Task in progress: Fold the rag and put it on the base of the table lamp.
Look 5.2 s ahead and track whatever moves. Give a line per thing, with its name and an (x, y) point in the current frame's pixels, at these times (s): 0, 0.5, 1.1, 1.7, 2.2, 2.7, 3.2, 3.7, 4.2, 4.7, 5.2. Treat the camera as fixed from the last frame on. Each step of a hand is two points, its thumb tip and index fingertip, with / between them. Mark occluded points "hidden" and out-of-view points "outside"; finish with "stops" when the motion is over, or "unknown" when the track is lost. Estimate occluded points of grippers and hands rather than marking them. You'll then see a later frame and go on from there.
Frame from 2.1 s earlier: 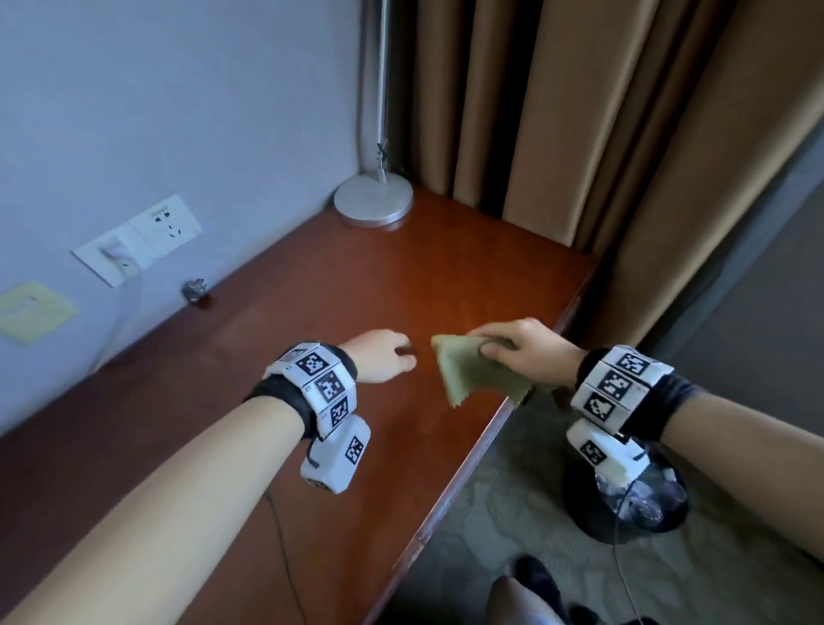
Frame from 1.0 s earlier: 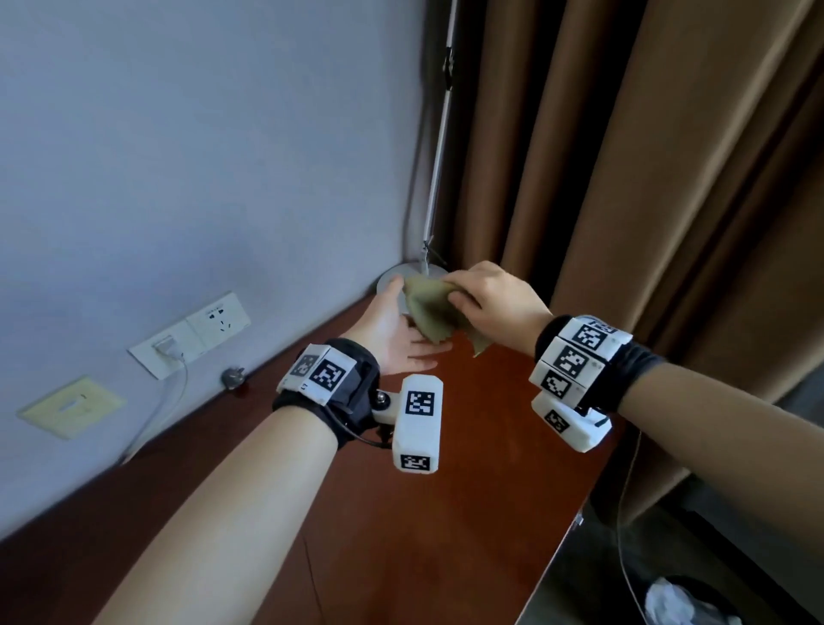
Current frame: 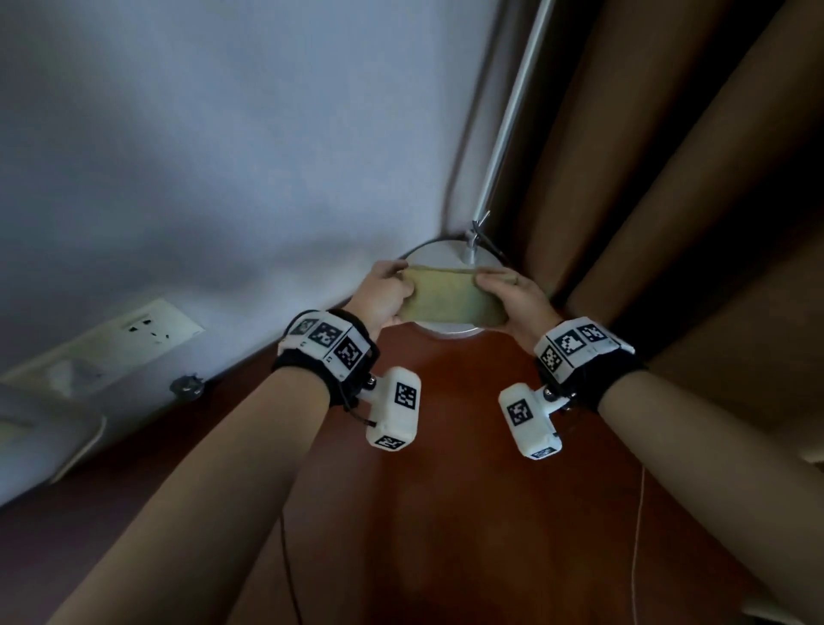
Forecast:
olive green rag: (449, 296) (452, 308) (434, 284) (449, 275) (379, 261) (425, 311) (501, 316) (402, 264) (314, 280) (338, 340) (372, 363)
left hand: (408, 283)/(409, 263) (428, 301)/(422, 287) (406, 244)/(410, 243) (406, 253)/(412, 221) (337, 178)/(308, 175) (408, 293)/(369, 227) (431, 288)/(421, 255) (239, 248)/(253, 239) (124, 184)/(133, 194) (275, 175)/(294, 203) (292, 178)/(333, 182)
right hand: (472, 277)/(473, 270) (466, 310)/(472, 284) (463, 240)/(454, 234) (414, 213)/(399, 202) (431, 184)/(436, 192) (414, 167)/(392, 144) (477, 148)/(404, 124) (527, 126)/(532, 126) (497, 137)/(504, 144) (301, 178)/(303, 117) (304, 186)/(314, 71)

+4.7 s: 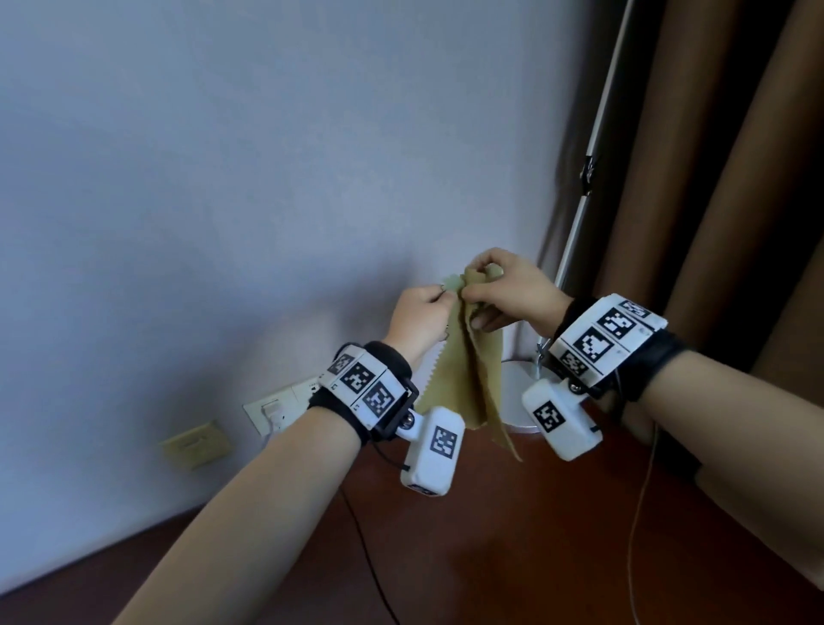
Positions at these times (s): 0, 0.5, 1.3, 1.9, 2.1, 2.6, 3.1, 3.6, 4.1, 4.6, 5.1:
olive green rag: (467, 363) (484, 371) (494, 389) (485, 368) (471, 365) (477, 358) (466, 348) (475, 350) (481, 348) (481, 347) (487, 358)
left hand: (450, 294)/(458, 304) (461, 293)/(474, 296) (474, 313)/(477, 321) (460, 311)/(473, 319) (434, 308)/(444, 323) (457, 359)/(434, 319) (440, 317)/(436, 314) (438, 312)/(451, 317) (446, 353)/(458, 339) (442, 350)/(460, 337) (452, 338)/(460, 345)
right hand: (464, 294)/(468, 274) (468, 295)/(476, 262) (462, 295)/(480, 295) (496, 276)/(504, 297) (489, 327)/(495, 330) (497, 336)/(488, 311) (498, 321)/(497, 310) (500, 327)/(488, 333) (512, 351)/(498, 336) (509, 338)/(500, 334) (516, 309)/(515, 335)

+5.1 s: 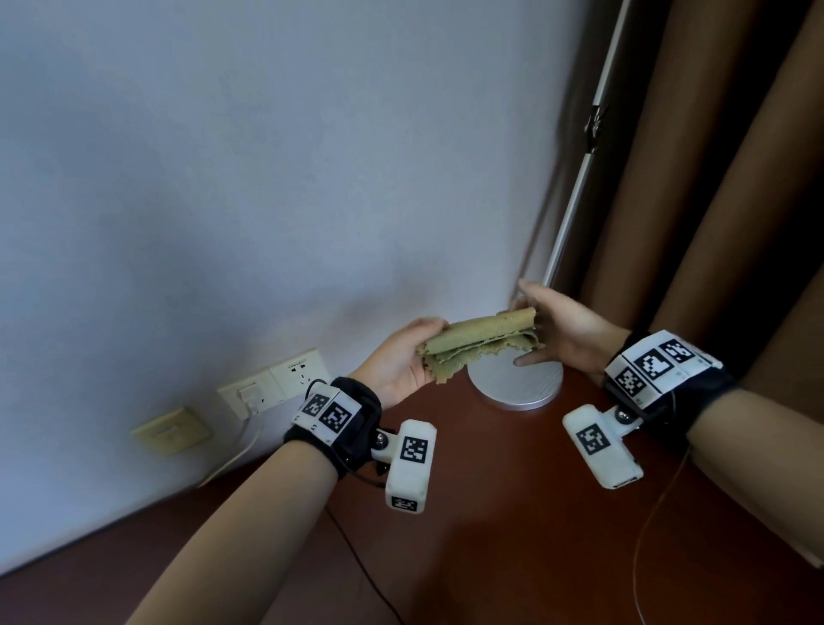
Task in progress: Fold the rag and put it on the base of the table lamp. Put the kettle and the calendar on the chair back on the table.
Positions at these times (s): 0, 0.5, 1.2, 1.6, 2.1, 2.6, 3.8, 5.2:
olive green rag: (479, 341) (501, 344) (516, 376) (507, 371) (508, 368) (509, 365) hidden hidden
left hand: (439, 319)/(448, 327) (470, 348)/(472, 352) (494, 365)/(490, 359) (512, 385)/(497, 353) (517, 385)/(497, 354) (485, 336)/(480, 332) outside outside
right hand: (512, 285)/(510, 315) (527, 344)/(521, 316) (530, 392)/(533, 392) (514, 382)/(524, 380) (535, 377)/(535, 373) (522, 339)/(514, 342) (113, 376)/(115, 391) outside

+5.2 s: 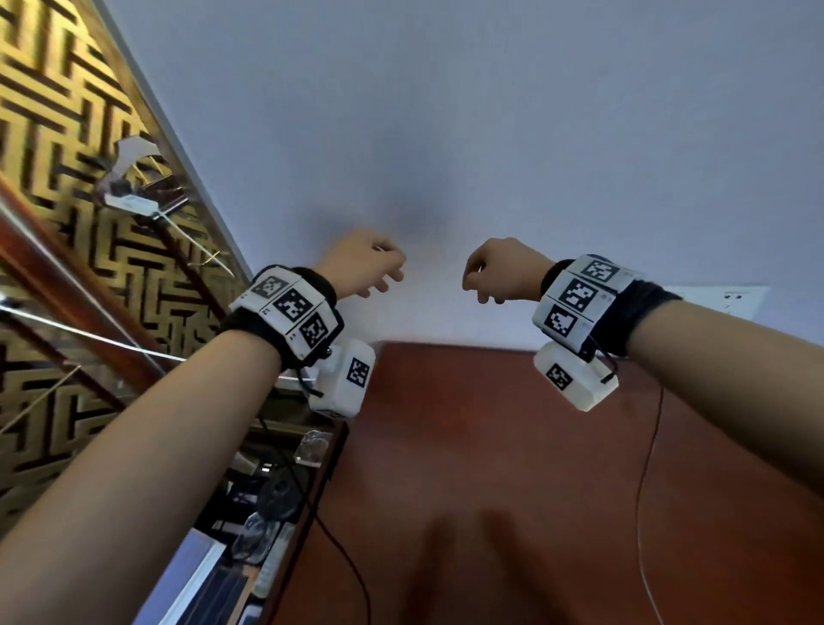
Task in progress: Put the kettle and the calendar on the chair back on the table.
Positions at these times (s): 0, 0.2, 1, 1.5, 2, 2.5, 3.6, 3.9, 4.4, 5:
blue desk calendar with photo: (180, 580) (180, 580) (180, 580) (180, 580) (174, 581) (191, 580) (171, 558) (139, 515) (138, 412) (247, 379)
steel electric kettle: hidden hidden hidden (105, 492) (135, 489) (158, 483) (121, 464) (114, 425) (173, 354) (348, 339)
left hand: (399, 255)/(404, 260) (366, 269)/(373, 275) (127, 367)/(139, 373) (35, 501)/(46, 503) (50, 568)/(68, 582) (56, 597)/(60, 602) (8, 584)/(23, 580) outside outside (129, 329)/(129, 329)
right hand: (470, 278)/(465, 289) (434, 287)/(431, 297) (238, 384)/(243, 395) (196, 454)/(202, 465) (166, 494)/(191, 492) (174, 493)/(204, 486) (159, 453)/(173, 447) (160, 410)/(175, 405) (233, 343)/(236, 351) (392, 335)/(404, 340)

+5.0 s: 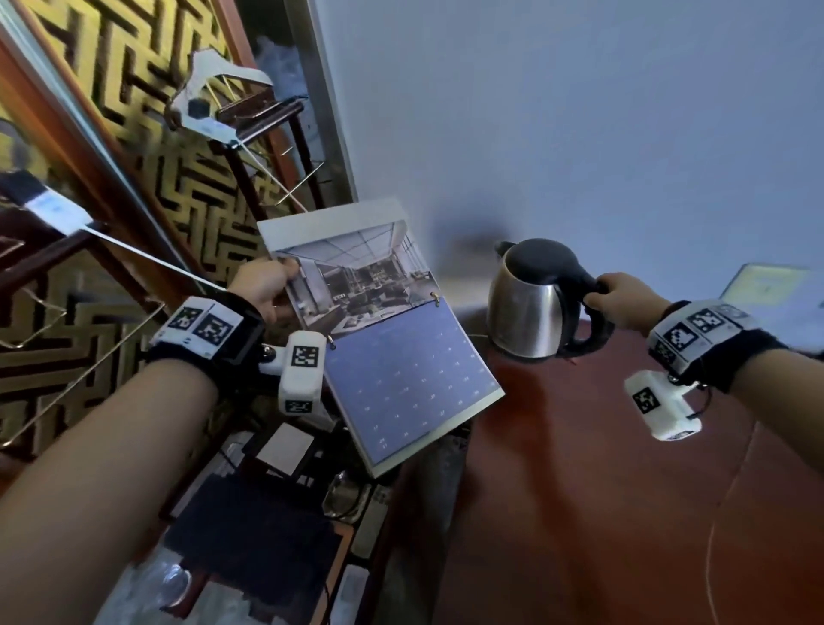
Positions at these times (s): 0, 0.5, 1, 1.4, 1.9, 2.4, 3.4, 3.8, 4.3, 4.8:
blue desk calendar with photo: (380, 332) (436, 336) (444, 328) (488, 300) (612, 280) (717, 312) (763, 354) (752, 326) (754, 329) (764, 332)
steel electric kettle: (538, 299) (553, 320) stops
left hand: (296, 264)/(302, 263) (368, 264)/(373, 258) (386, 254)/(391, 249) (430, 223)/(438, 223) (565, 191)/(576, 194) (669, 226)/(687, 227) (740, 238)/(713, 252) (735, 228)/(722, 237) (733, 237)/(732, 246) (724, 230)/(692, 232)
right hand: (588, 298)/(594, 306) (600, 315)/(601, 312) (598, 310)/(595, 302) (591, 286)/(586, 269) (704, 261)/(696, 244) outside outside outside outside outside

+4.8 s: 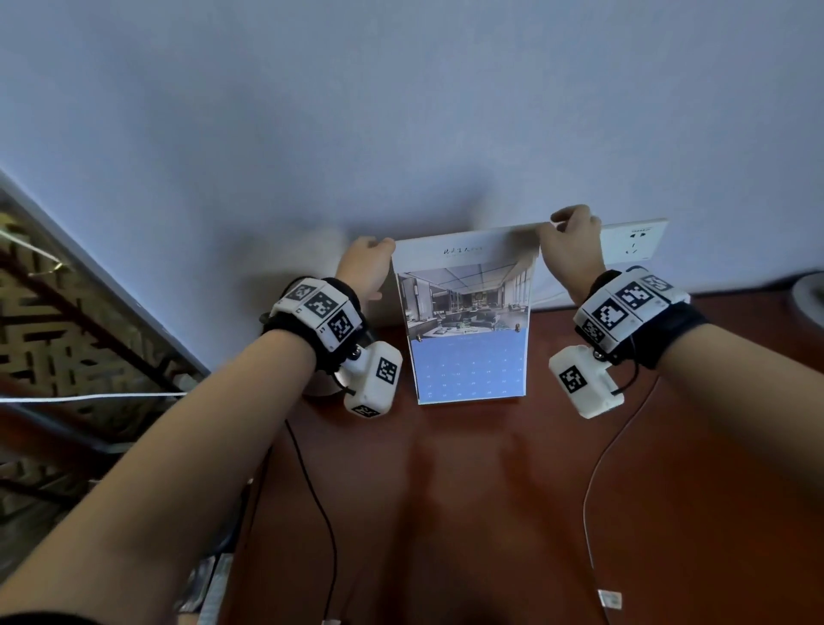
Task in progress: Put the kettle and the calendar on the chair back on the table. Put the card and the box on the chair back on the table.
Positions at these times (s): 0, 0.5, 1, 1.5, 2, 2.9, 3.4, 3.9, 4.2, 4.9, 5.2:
printed card in clear stand: (135, 496) (135, 496) (135, 496) (135, 496) (135, 496) (127, 496) (137, 494) (111, 476) (100, 484) (64, 422) (87, 393)
left hand: (388, 238)/(381, 240) (312, 247)/(314, 237) (129, 321)/(145, 321) outside outside outside outside outside outside outside outside
right hand: (547, 223)/(555, 215) (404, 257)/(397, 245) (228, 326)/(225, 318) (124, 423)/(130, 416) (110, 472)/(118, 469) (113, 510)/(133, 483) (112, 504)/(119, 490) (103, 477)/(105, 472) (85, 484)/(91, 474) (39, 418)/(30, 410) (61, 384)/(50, 381)

